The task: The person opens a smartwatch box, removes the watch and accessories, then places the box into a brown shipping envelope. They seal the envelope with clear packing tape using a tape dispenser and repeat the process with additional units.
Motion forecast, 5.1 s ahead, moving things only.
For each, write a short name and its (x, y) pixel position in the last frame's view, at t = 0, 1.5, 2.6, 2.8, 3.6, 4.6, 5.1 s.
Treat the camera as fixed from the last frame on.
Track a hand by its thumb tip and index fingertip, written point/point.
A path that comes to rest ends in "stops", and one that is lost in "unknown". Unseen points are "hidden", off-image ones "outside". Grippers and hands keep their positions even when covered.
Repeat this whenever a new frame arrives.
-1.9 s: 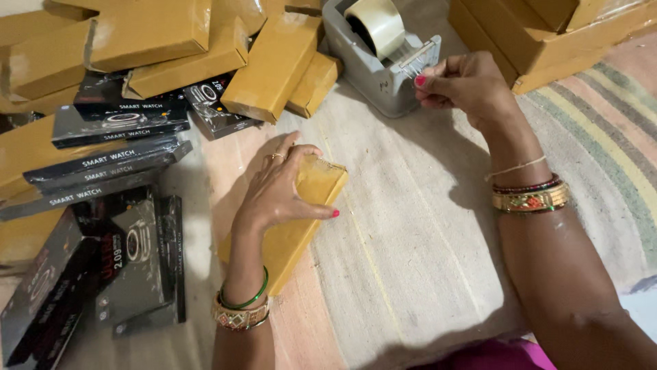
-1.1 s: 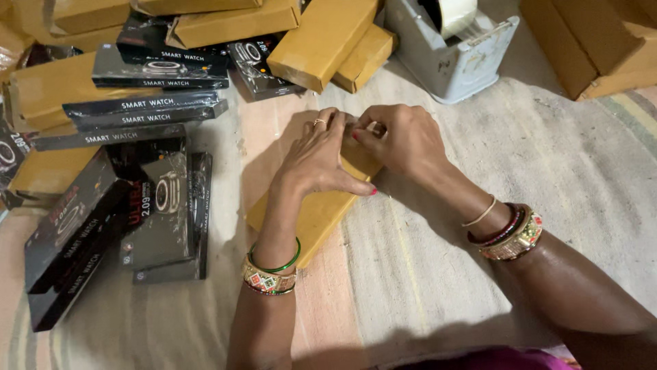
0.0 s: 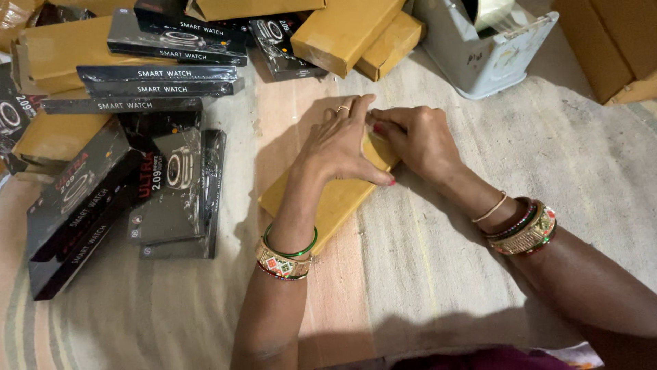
brown cardboard mailer box: (331, 185) (351, 106) (347, 150) (356, 143) (350, 147) hidden hidden
left hand: (383, 185)/(365, 95) (333, 156)/(326, 118) (343, 130)/(327, 105) (291, 101)/(289, 91) (231, 99)/(268, 89) (254, 101)/(278, 95) (273, 99)/(285, 97)
right hand: (380, 127)/(375, 112) (430, 93)/(419, 96) (365, 140)/(366, 93) (395, 99)/(404, 72) (394, 185)/(378, 86) unknown

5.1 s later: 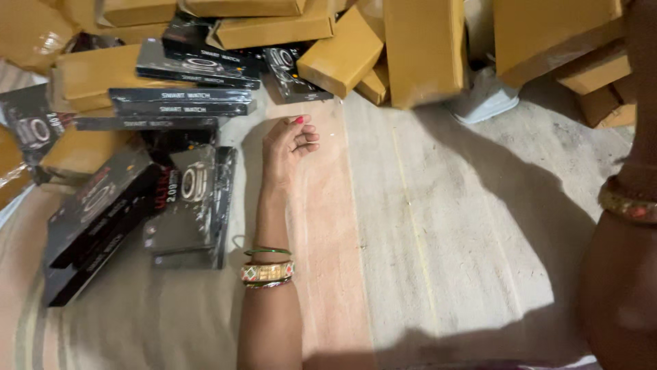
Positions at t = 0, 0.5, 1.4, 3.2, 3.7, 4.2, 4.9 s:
sealed brown cardboard box: (424, 49) (424, 49) outside (655, 36) hidden hidden hidden
sealed brown cardboard box: hidden (531, 39) outside outside hidden hidden (547, 5)
left hand: (296, 121)/(306, 120) (362, 139)/(348, 116) (485, 33)/outside (623, 68)/outside unknown

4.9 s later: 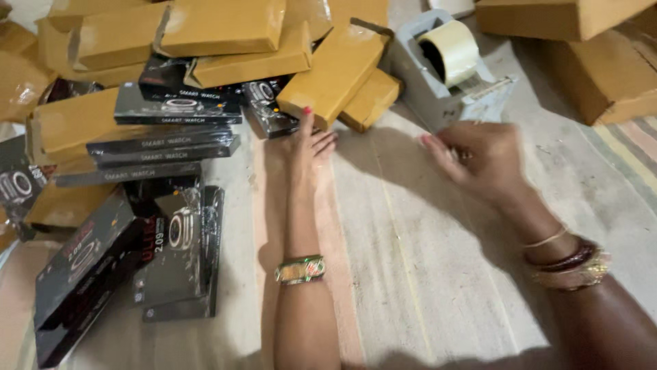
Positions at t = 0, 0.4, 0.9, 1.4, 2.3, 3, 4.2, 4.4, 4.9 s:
brown cardboard mailer box: (334, 72) (334, 74) (387, 144) (371, 136) (307, 125) (307, 125) (307, 125) (307, 125) (329, 100)
black smartwatch box: (269, 105) (269, 105) (269, 105) (269, 118) (339, 183) (349, 104) (361, 114) (395, 104) (432, 78)
left hand: (307, 116)/(313, 124) (321, 129)/(323, 124) (284, 141)/(272, 138) (245, 133)/(256, 137) (284, 151)/(296, 157) (408, 165)/(363, 106) (357, 136)/(330, 104) (349, 134)/(306, 105) (314, 151)/(283, 119)
right hand: (436, 134)/(445, 143) (375, 90)/(369, 98) (386, 116)/(391, 100) (379, 136)/(403, 94) (380, 226)/(351, 137) (405, 138)/(370, 129) (374, 157)/(365, 138) (436, 113)/(393, 96) (448, 108)/(437, 71)

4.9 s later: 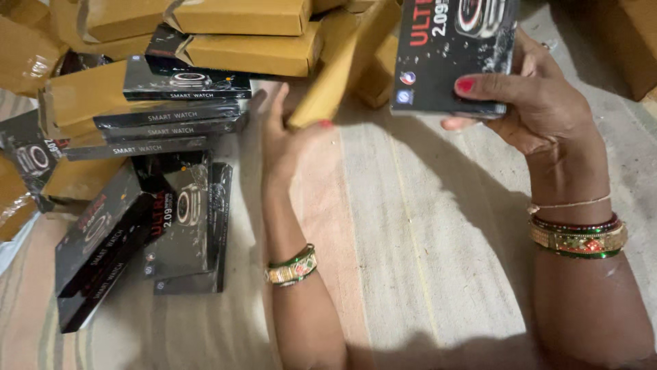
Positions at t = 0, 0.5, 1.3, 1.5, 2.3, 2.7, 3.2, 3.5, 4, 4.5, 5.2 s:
brown cardboard mailer box: (339, 72) (313, 113) (343, 145) (340, 188) (326, 163) (322, 165) (319, 165) (315, 168) (312, 170) (296, 170) (283, 170)
black smartwatch box: (455, 41) (508, 12) (480, 12) (488, 13) (480, 46) (489, 56) (468, 74) (455, 96) (443, 109) (389, 105) (365, 129)
left hand: (324, 128)/(291, 95) (305, 114)/(275, 91) (325, 188)/(313, 140) (308, 169)/(298, 125) (356, 191)/(374, 144) (383, 159)/(368, 129) (397, 171)/(363, 109) (401, 180)/(362, 107) (375, 197)/(359, 108) (379, 178)/(343, 79) (371, 176)/(343, 89)
right hand: (472, 76)/(461, 32) (506, 38)/outside outside outside outside outside (519, 19)/outside (498, 46)/(514, 40) (470, 65)/(505, 35) (424, 77)/(438, 49) (377, 129)/(385, 126)

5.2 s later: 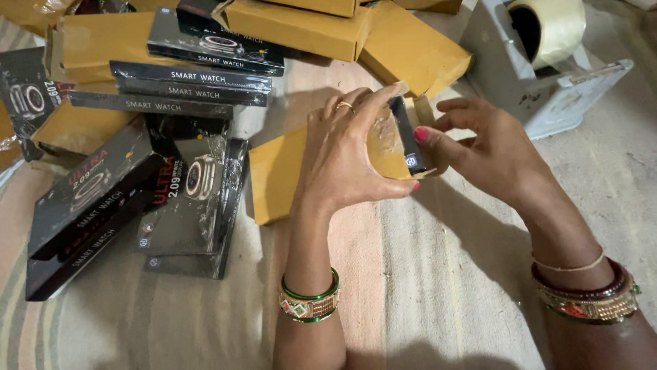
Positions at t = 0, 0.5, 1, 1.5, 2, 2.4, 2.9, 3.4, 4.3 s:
brown cardboard mailer box: (328, 164) (331, 165) (332, 165) (331, 168) (336, 162) (336, 162) (335, 173) (329, 174) (315, 172)
black smartwatch box: (407, 134) (413, 134) (417, 130) (411, 133) (419, 125) (422, 151) (396, 120) (392, 137) hidden
left hand: (409, 185)/(398, 86) (415, 184)/(398, 77) (413, 184)/(405, 89) (415, 184)/(404, 80) (422, 178)/(411, 67) (421, 178)/(396, 61) (422, 177)/(387, 87) (416, 171)/(377, 101) (392, 165)/(372, 94)
right hand: (423, 135)/(428, 133) (420, 132)/(423, 139) (430, 126)/(421, 131) (420, 134)/(411, 140) (427, 119)/(417, 123) (418, 126)/(413, 130) (423, 112)/(452, 78) (407, 119)/(413, 113) (385, 147)/(380, 113)

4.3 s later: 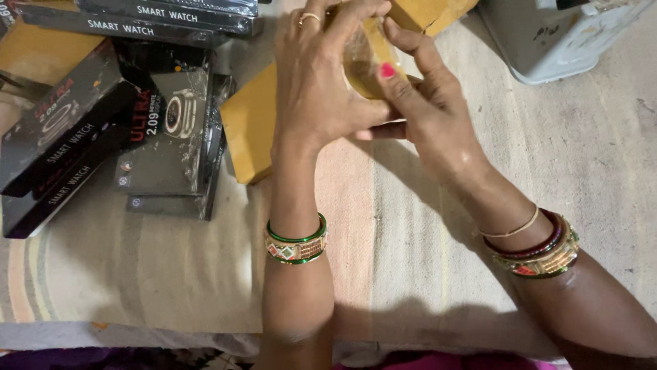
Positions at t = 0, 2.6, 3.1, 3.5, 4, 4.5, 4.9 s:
brown cardboard mailer box: (308, 101) hidden hidden hidden (369, 98) (408, 106) (404, 111)
strip of clear tape: hidden hidden hidden hidden hidden outside (477, 10)

